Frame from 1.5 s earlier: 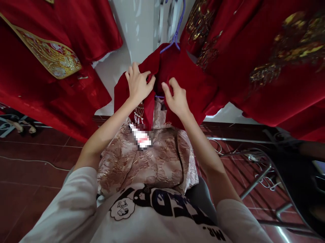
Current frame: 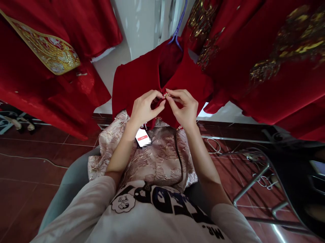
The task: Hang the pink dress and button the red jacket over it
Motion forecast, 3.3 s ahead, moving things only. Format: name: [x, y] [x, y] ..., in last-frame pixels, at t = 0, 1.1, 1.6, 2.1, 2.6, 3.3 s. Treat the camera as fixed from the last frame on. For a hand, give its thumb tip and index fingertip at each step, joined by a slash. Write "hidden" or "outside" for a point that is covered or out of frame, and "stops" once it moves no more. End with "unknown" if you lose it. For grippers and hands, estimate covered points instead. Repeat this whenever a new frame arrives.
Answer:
left hand: [161, 103]/[163, 100] [155, 97]/[152, 96] [151, 98]/[154, 98] [158, 100]/[156, 96] [161, 98]/[160, 95] [159, 97]/[162, 94]

